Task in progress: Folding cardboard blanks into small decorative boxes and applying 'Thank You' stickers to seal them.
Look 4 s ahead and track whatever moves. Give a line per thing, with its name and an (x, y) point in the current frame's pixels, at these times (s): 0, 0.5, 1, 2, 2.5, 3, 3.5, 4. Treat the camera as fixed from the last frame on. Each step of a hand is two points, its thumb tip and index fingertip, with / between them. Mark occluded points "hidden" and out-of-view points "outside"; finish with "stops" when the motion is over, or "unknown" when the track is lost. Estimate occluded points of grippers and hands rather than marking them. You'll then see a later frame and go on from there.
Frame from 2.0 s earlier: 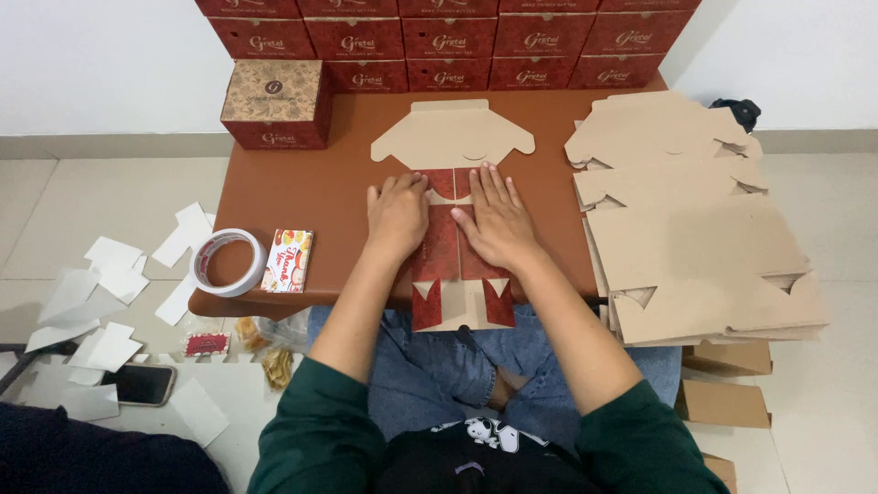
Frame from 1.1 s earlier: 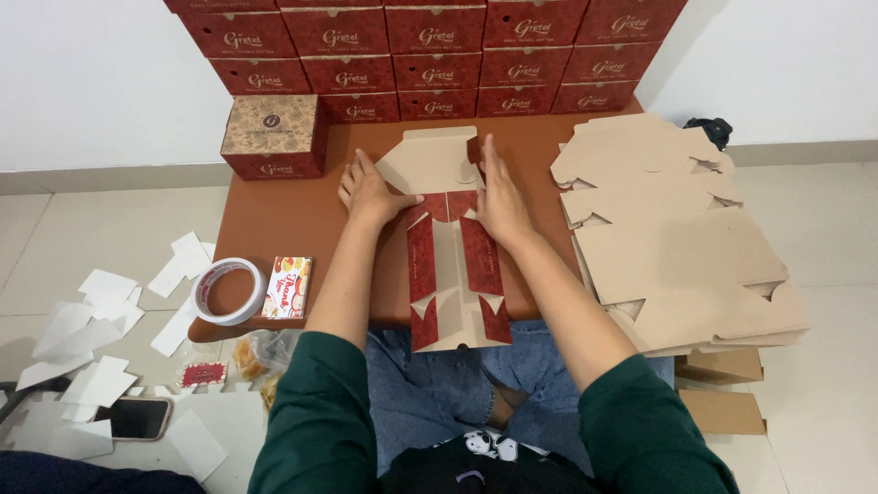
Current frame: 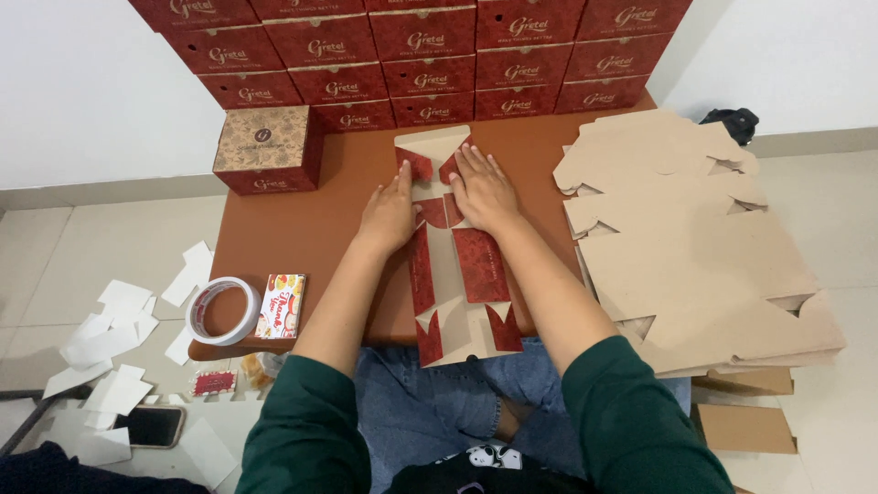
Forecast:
red and kraft cardboard box blank: (453, 250) (457, 250) (453, 242) (432, 245) (417, 247) (424, 242) (465, 225) (409, 257)
left hand: (418, 210)/(405, 164) (430, 199)/(412, 155) (405, 224)/(357, 199) (470, 279)/(475, 268) (470, 278)/(470, 281) (476, 291)/(481, 287) (429, 260)/(440, 248) (427, 341)/(432, 339)
right hand: (452, 178)/(456, 155) (458, 161)/(457, 149) (485, 150)/(495, 144) (544, 300)/(533, 299) (509, 290)/(502, 291) (558, 240)/(540, 228) (584, 265)/(578, 264) (453, 359)/(446, 340)

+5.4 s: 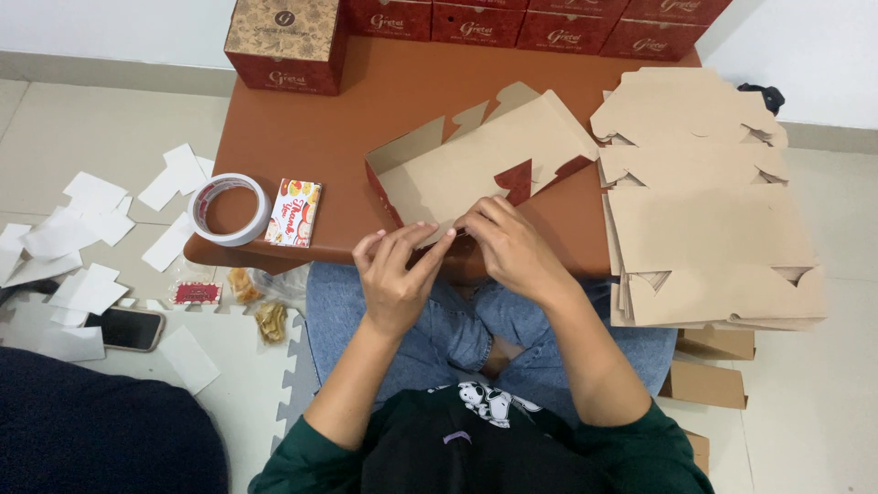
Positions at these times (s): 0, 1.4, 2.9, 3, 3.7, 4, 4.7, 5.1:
red and kraft cardboard box blank: (466, 167) (465, 157) (481, 172) (481, 171) (482, 170) (485, 171) (474, 168) (495, 161)
left hand: (442, 243)/(454, 236) (458, 234)/(458, 227) (389, 174)/(401, 183) (401, 179)/(410, 186) (444, 200)/(453, 201) (452, 198)/(456, 205) (464, 240)/(464, 204) (455, 219)/(450, 215)
right hand: (465, 229)/(462, 235) (477, 219)/(470, 227) (476, 240)/(471, 230) (474, 241)/(470, 229) (468, 244)/(462, 233) (465, 244)/(459, 234) (496, 262)/(504, 216) (545, 223)/(544, 216)

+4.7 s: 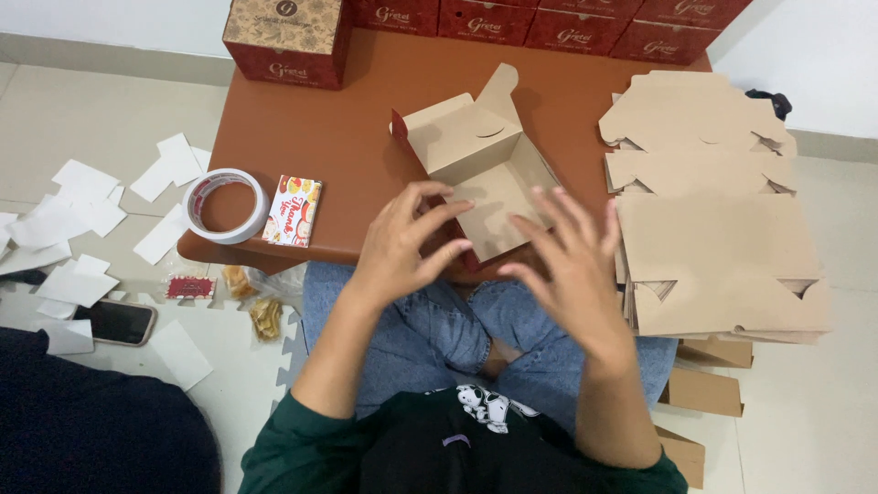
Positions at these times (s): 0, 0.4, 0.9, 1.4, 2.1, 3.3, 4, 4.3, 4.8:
red and kraft cardboard box blank: (480, 172) (501, 163) (500, 151) (500, 151) (500, 151) (500, 151) (501, 157) (505, 146) (515, 149)
colorful Thank You sticker: (292, 210) (292, 210) (292, 210) (287, 207) (308, 201) (489, 180) stops
left hand: (468, 246)/(469, 209) (459, 223)/(454, 219) (396, 229)/(391, 198) (271, 260)/(251, 234) (268, 242)/(243, 207) (468, 153)/(476, 158) (468, 49)/(441, 24) (444, 53)/(446, 50) (455, 159)/(440, 114)
right hand: (500, 268)/(510, 222) (550, 229)/(549, 221) (497, 235)/(504, 216) (284, 249)/(281, 229) (345, 210)/(322, 209) (516, 168)/(509, 168) (565, 50)/(575, 58) (583, 60)/(579, 50) (565, 169)/(599, 111)

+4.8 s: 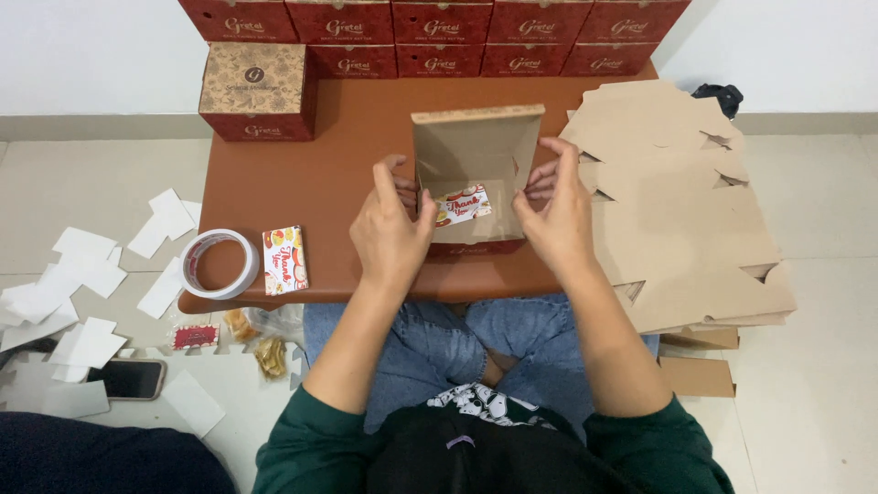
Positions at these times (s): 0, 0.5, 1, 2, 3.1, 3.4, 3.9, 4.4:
red and kraft cardboard box blank: (473, 185) (472, 205) (470, 207) (469, 203) (254, 50) (255, 50) (250, 57) (250, 57)
left hand: (422, 199)/(402, 162) (435, 235)/(413, 179) (429, 240)/(431, 220) (422, 244)/(429, 242) (197, 81)/(187, 65) (195, 81)/(184, 68) (303, 181)/(289, 167) (481, 246)/(478, 209)
right hand: (524, 196)/(545, 142) (517, 229)/(538, 174) (527, 236)/(522, 219) (517, 243)/(512, 235) (294, 91)/(274, 74) (293, 90)/(275, 74) (409, 207)/(406, 168) (488, 248)/(490, 213)

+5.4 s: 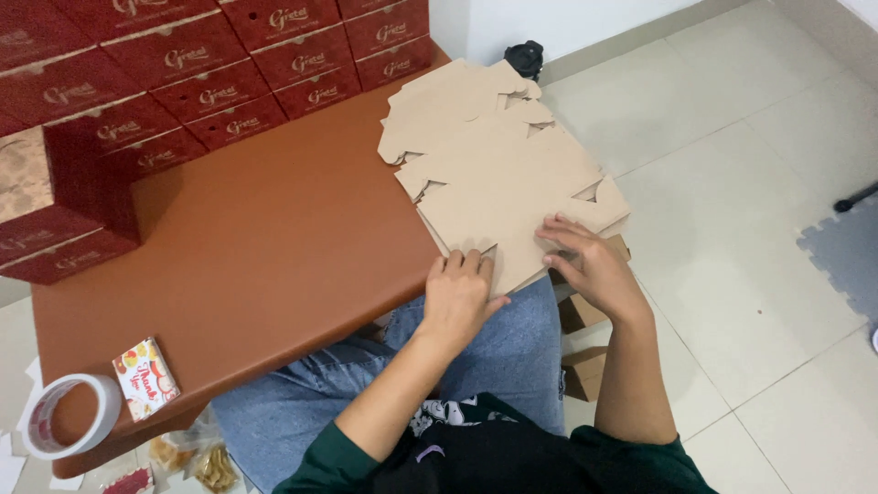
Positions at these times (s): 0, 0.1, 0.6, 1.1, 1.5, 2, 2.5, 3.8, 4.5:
red and kraft cardboard box blank: (497, 176) (499, 171) (488, 163) (373, 221) (301, 234) (302, 220) (300, 220) (313, 254) (325, 254)
left hand: (502, 304)/(487, 265) (499, 295)/(485, 270) (496, 250)/(494, 239) (327, 343)/(334, 315) (258, 363)/(262, 353) (250, 317)/(240, 293) (215, 312)/(227, 283) (221, 333)/(181, 310) (236, 325)/(218, 292)
right hand: (545, 260)/(535, 235) (545, 269)/(537, 241) (562, 232)/(543, 213) (426, 270)/(405, 259) (348, 309)/(340, 296) (345, 276)/(335, 240) (265, 360)/(261, 297) (375, 254)/(372, 208) (272, 323)/(257, 277)

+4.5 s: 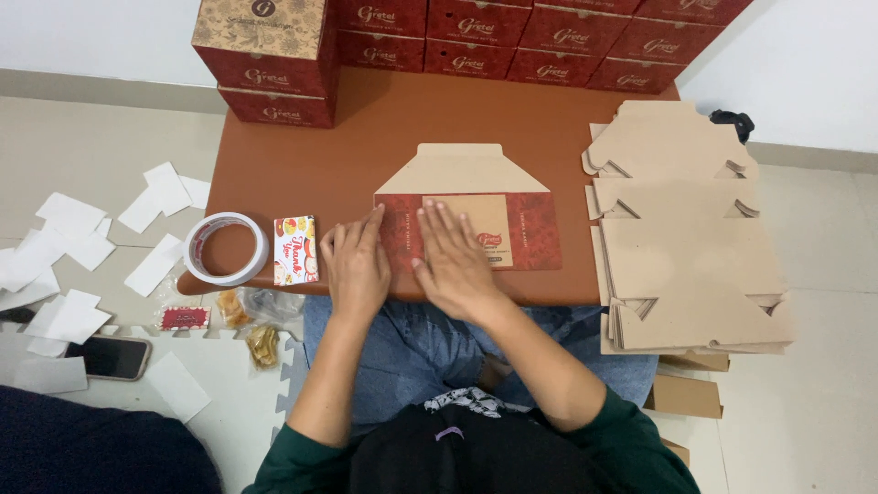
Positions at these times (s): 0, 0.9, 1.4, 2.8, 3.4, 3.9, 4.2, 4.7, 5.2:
red and kraft cardboard box blank: (466, 220) (463, 221) (460, 222) (473, 217) (449, 212) (448, 215) (455, 210) (470, 143) (475, 153)
left hand: (379, 247)/(383, 209) (452, 228)/(436, 196) (467, 242)/(446, 195) (435, 266)/(431, 223) (428, 261)/(411, 217) (418, 254)/(412, 217) (441, 279)/(438, 241) (487, 258)/(489, 220) (428, 230)/(438, 224)
right hand: (414, 263)/(419, 213) (478, 302)/(487, 271) (501, 259)/(524, 225) (527, 234)/(546, 179) (450, 203)/(471, 168) (444, 271)/(464, 197) (538, 200)/(540, 186) (523, 107)/(553, 56) (532, 239)/(527, 234)

